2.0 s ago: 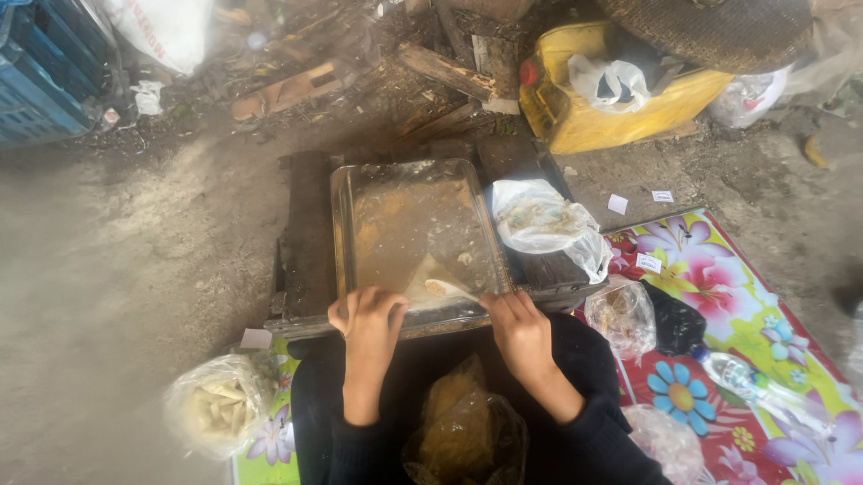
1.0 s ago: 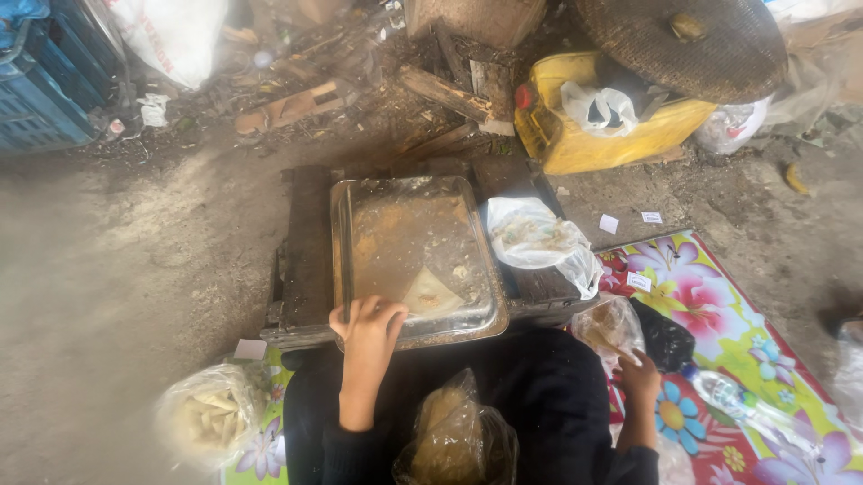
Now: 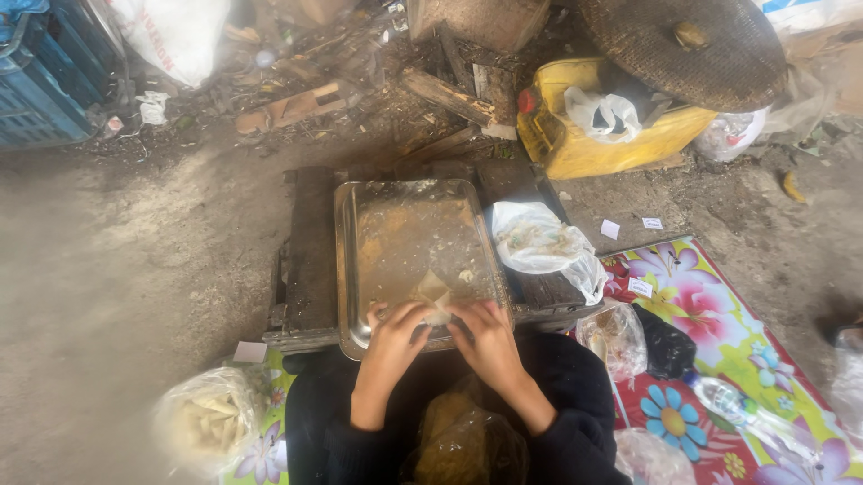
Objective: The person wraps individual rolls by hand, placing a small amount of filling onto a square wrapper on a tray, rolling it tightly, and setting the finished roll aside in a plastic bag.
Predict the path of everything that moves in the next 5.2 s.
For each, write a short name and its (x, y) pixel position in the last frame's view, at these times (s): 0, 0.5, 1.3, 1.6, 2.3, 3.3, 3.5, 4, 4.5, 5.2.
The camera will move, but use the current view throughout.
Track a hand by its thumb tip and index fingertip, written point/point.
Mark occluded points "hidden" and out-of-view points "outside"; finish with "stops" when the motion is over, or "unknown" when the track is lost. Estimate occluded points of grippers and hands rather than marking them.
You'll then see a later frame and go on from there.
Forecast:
pastry wrapper with filling (roll): (434, 302) (432, 295) (428, 290) (425, 291) (425, 287) (425, 285) (424, 283) (423, 280) (423, 277) hidden
left hand: (431, 329)/(434, 310) (425, 301)/(425, 297) (422, 296)/(419, 291) (425, 301)/(418, 298) (416, 298)/(415, 293) (411, 294)/(415, 287) (418, 293)/(417, 287) (419, 287)/(416, 282) (419, 284)/(415, 278) (416, 284)/(415, 273)
right hand: (452, 329)/(450, 307) (440, 302)/(438, 295) (434, 295)/(435, 290) (431, 299)/(431, 291) (428, 294)/(429, 286) (430, 290)/(429, 281) (434, 284)/(426, 278) (433, 284)/(425, 276) (434, 280)/(427, 274) (434, 275)/(423, 267)

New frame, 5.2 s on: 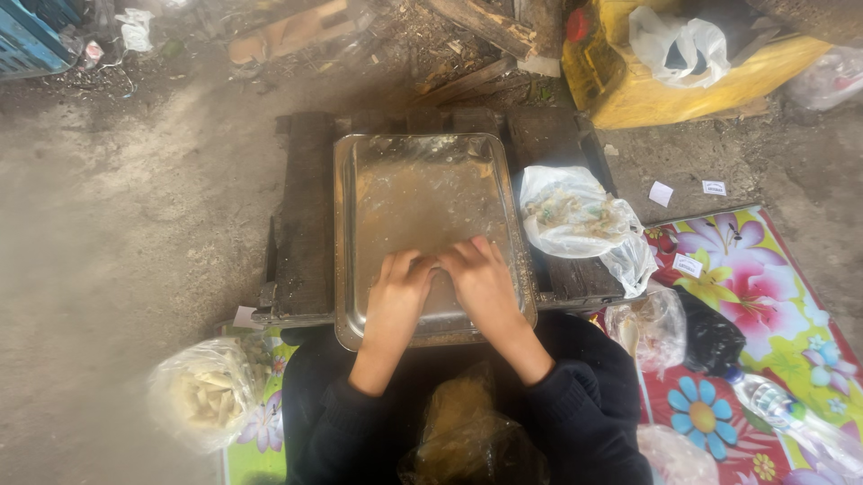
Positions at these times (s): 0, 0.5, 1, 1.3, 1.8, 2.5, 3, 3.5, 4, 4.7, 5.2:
pastry wrapper with filling (roll): hidden hidden hidden (446, 249) (446, 254) (457, 275) (369, 263) (179, 418) hidden hidden hidden
clear plastic bag of wrappers: (471, 428) (471, 428) (471, 428) (471, 428) (471, 428) (471, 428) (471, 428) (471, 428) (468, 442) (429, 439) (432, 436)
left hand: (430, 275)/(430, 263) (427, 273)/(429, 257) (429, 269)/(429, 253) (427, 256)/(429, 249) (430, 271)/(437, 255) (440, 292)/(448, 280) (356, 287)/(357, 279) (180, 411)/(177, 403) outside (432, 443)/(433, 427) (437, 457)/(434, 437)
right hand: (453, 267)/(440, 257) (448, 265)/(443, 255) (452, 260)/(442, 251) (468, 243)/(461, 226) (487, 272)/(456, 257) (486, 293)/(455, 285) (565, 268)/(561, 256) (592, 251)/(591, 236) (593, 248)/(592, 228) (573, 257)/(573, 230) (571, 252)/(572, 225)

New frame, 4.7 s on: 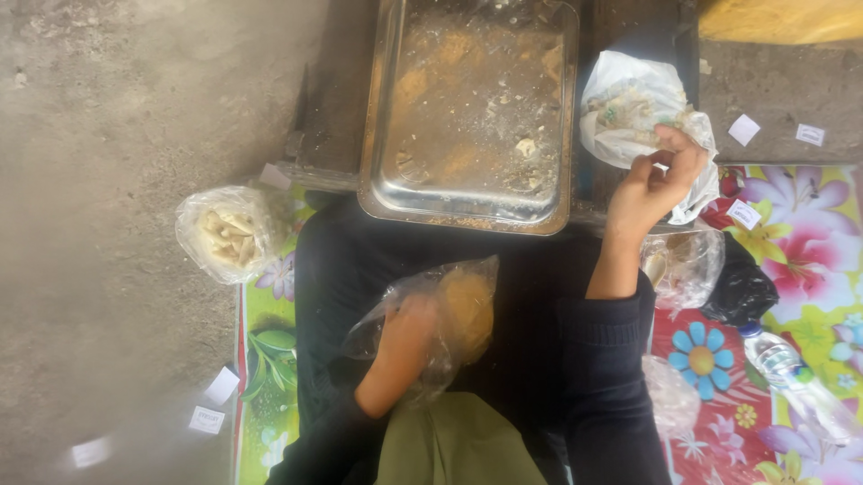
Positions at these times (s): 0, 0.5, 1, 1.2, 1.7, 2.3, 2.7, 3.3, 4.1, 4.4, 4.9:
clear plastic bag of wrappers: (434, 323) (437, 320) (430, 324) (479, 273) stops
triangular pastry wrapper: hidden hidden hidden (362, 391) (493, 168) (469, 126) (487, 18) (513, 21) outside stops
triangular pastry wrapper: hidden hidden hidden hidden hidden hidden (440, 42) (480, 52) (442, 6) (497, 34) (499, 40)
left hand: (437, 326)/(441, 313) (438, 340)/(439, 322) (422, 339)/(418, 312) (331, 393)/(339, 360) (478, 146)/(485, 145) (454, 84)/(456, 83) (434, 52)/(433, 27) (463, 67)/(460, 61) (443, 36)/(441, 33) (492, 64)/(498, 53) (487, 62)/(481, 23)
right hand: (643, 167)/(656, 131) (643, 161)/(657, 125) (638, 160)/(666, 120) (645, 158)/(672, 121) (624, 160)/(632, 137) (501, 125)/(508, 117) (523, 14)/(527, 9) (552, 27)/(551, 20) (518, 57)/(532, 13) (504, 81)/(505, 66) (522, 81)/(529, 44)

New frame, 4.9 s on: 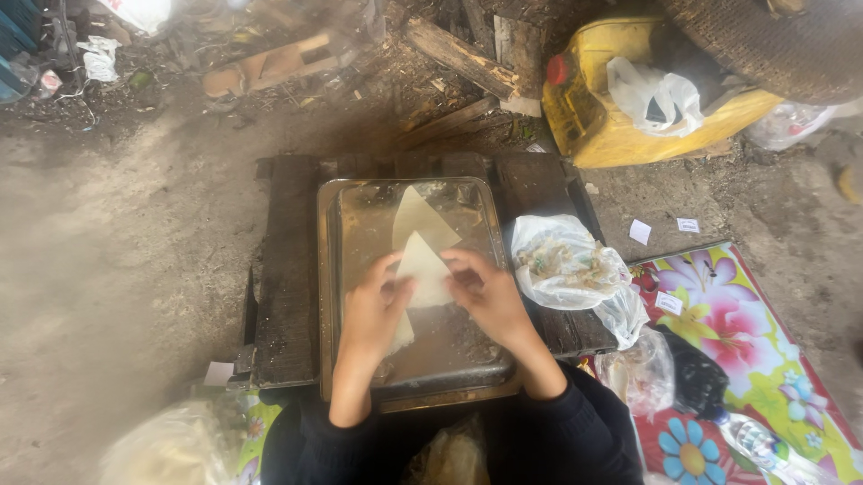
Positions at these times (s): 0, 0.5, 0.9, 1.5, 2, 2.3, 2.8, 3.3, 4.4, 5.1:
triangular pastry wrapper: (423, 273) (426, 264) (423, 247) (425, 235) stops
triangular pastry wrapper: (401, 333) (401, 333) (397, 325) (396, 308) (445, 288) (426, 283) (430, 269) (434, 273) stops
left hand: (414, 279)/(401, 247) (397, 294)/(388, 264) (374, 302)/(372, 297) (383, 287)/(378, 255) (418, 293)/(412, 270) (430, 293)/(430, 261) (411, 281)/(397, 250) (415, 286)/(408, 275) stops
right hand: (448, 285)/(445, 253) (453, 264)/(451, 255) (451, 248)/(450, 237) (397, 352)/(411, 303) (455, 285)/(451, 266) (437, 318)/(426, 262) (450, 274)/(452, 251) (463, 268)/(467, 253) (503, 333)/(481, 323) (508, 335)/(478, 323)

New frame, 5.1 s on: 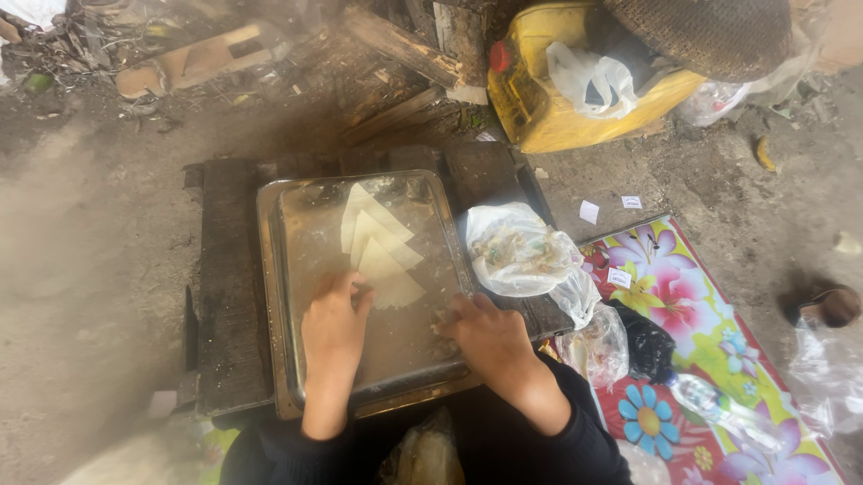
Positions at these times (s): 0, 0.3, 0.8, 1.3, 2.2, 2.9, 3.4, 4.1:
right hand: (469, 332)/(438, 322) (474, 338)/(442, 329) (473, 342)/(443, 334) (464, 303)/(436, 304) (409, 248)/(395, 241) (399, 246)/(383, 220) (426, 272)/(370, 255) (415, 243)/(361, 234)

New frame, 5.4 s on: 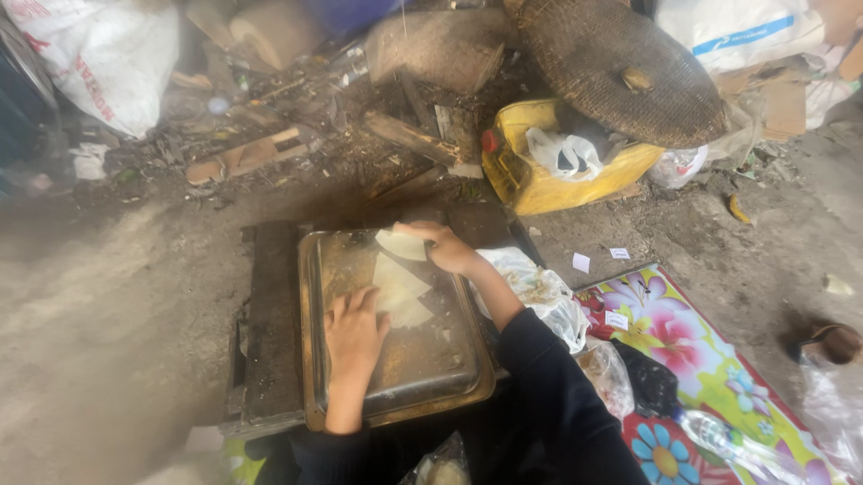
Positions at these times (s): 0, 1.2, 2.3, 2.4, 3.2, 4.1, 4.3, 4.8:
triangular pastry wrapper: (402, 244) (353, 325) stops
left hand: (388, 318)/(375, 291) (352, 330)/(329, 304) (347, 332)/(333, 312) (346, 332)/(331, 314) (359, 334)/(366, 314) (373, 327)/(384, 304) (355, 324)/(366, 295) (344, 330)/(344, 316)
right hand: (433, 250)/(399, 226) (476, 360)/(441, 333) (401, 321)/(346, 306) (401, 303)/(355, 279) (469, 326)/(436, 320) (450, 261)/(428, 228) (594, 335)/(648, 302) (626, 481)/(622, 476)

